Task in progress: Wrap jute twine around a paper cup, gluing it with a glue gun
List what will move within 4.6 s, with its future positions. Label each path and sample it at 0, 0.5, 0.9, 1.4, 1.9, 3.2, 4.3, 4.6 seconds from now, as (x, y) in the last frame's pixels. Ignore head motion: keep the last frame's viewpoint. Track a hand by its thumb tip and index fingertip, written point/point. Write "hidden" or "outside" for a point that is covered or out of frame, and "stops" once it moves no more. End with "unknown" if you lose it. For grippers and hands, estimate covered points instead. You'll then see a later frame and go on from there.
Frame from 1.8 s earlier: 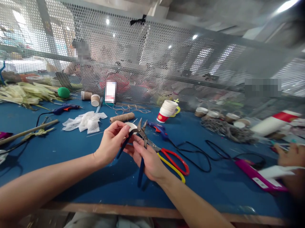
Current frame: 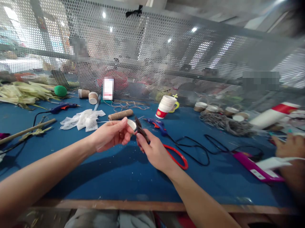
left hand: (128, 121)/(130, 133) (127, 125)/(127, 124) (128, 122)/(129, 132) (124, 126)/(126, 125) (127, 122)/(125, 134) (130, 131)/(124, 136) (123, 126)/(126, 124) (123, 126)/(126, 126)
right hand: (136, 135)/(135, 136) (133, 135)/(131, 141) (135, 134)/(136, 135) (133, 134)/(132, 141) (136, 132)/(136, 139) (138, 131)/(138, 137) (132, 136)/(130, 140) (132, 135)/(130, 140)

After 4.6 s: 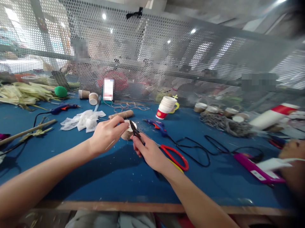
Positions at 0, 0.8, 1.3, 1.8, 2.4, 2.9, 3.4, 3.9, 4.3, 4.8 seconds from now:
thin metal wire: (112, 143) (118, 138) (115, 146) (120, 143) (120, 143) (120, 143) hidden hidden hidden hidden
left hand: (123, 127)/(127, 127) (125, 124)/(125, 128) (128, 129)/(127, 129) (130, 126)/(130, 130) (127, 129)/(132, 125) (128, 131)/(131, 131) (124, 129)/(127, 130) (125, 127)/(125, 128) stops
right hand: (133, 136)/(131, 141) (137, 132)/(136, 138) (133, 135)/(132, 142) (135, 134)/(135, 137) (138, 131)/(135, 138) (134, 133)/(133, 141) (132, 136)/(133, 142) (131, 138)/(133, 147) (129, 138)/(127, 146) (129, 138)/(129, 145)

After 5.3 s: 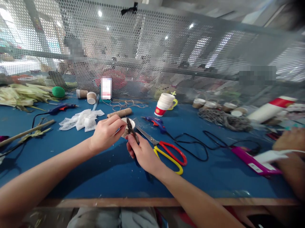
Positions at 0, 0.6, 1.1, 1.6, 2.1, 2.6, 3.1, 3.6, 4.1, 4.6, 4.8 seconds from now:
blue-handled pliers: (132, 132) (132, 132) (136, 129) (138, 128) (135, 131) (136, 128) (134, 130) (139, 126) (136, 128) (142, 125) (138, 127)
thin metal wire: hidden (121, 127) (117, 135) (117, 137) (117, 139) (136, 118) (134, 119) (139, 116) stops
right hand: (128, 134)/(128, 143) (128, 132)/(127, 141) (133, 131)/(132, 134) (134, 128)/(132, 136) (131, 133)/(129, 138) (133, 129)/(132, 137) (131, 131)/(129, 139) (135, 128)/(135, 134) (132, 130)/(133, 139) (138, 126)/(137, 134) (135, 129)/(135, 137)

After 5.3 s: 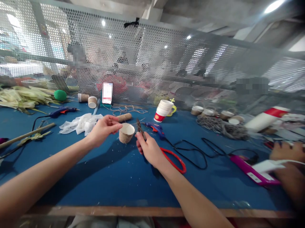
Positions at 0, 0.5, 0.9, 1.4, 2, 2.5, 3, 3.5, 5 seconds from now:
blue-handled pliers: (141, 132) (138, 132) (141, 130) (135, 135) (132, 137) (136, 135) (135, 135) (136, 134) (137, 132)
left hand: (122, 124)/(119, 121) (123, 129)/(126, 129) (120, 123)/(118, 117) (122, 133)/(126, 134) (121, 133)/(126, 133) (125, 127)/(123, 127) (124, 129)/(125, 131) (122, 129)/(124, 130) (122, 131)/(125, 129)
right hand: (137, 132)/(137, 139) (135, 134)/(136, 142) (137, 132)/(139, 140) (130, 136)/(130, 143) (128, 139)/(128, 145) (132, 137)/(132, 143) (131, 137)/(131, 144) (133, 136)/(135, 145) (134, 135)/(136, 143)

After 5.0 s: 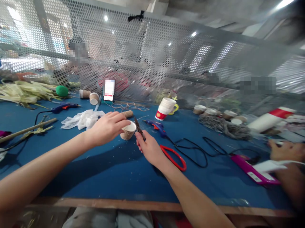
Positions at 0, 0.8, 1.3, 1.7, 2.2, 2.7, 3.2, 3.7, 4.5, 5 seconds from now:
thin metal wire: (140, 118) (138, 119) (139, 118) (140, 117) (141, 115) (141, 116) (143, 114) (142, 114) (142, 112) (141, 118)
left hand: (124, 127)/(128, 126) (123, 128)/(126, 130) (127, 125)/(126, 128) (125, 126)/(128, 126) (127, 126)/(126, 128) (126, 127)/(126, 129) (123, 126)/(129, 123) (127, 125)/(125, 128) stops

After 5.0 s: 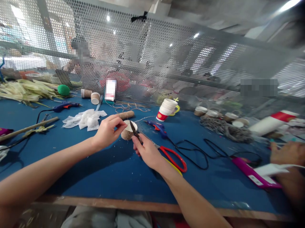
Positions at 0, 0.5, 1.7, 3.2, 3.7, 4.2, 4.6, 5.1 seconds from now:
thin metal wire: (142, 118) (143, 119) (141, 110) (142, 114) (141, 110) (142, 110) (144, 114) (143, 114)

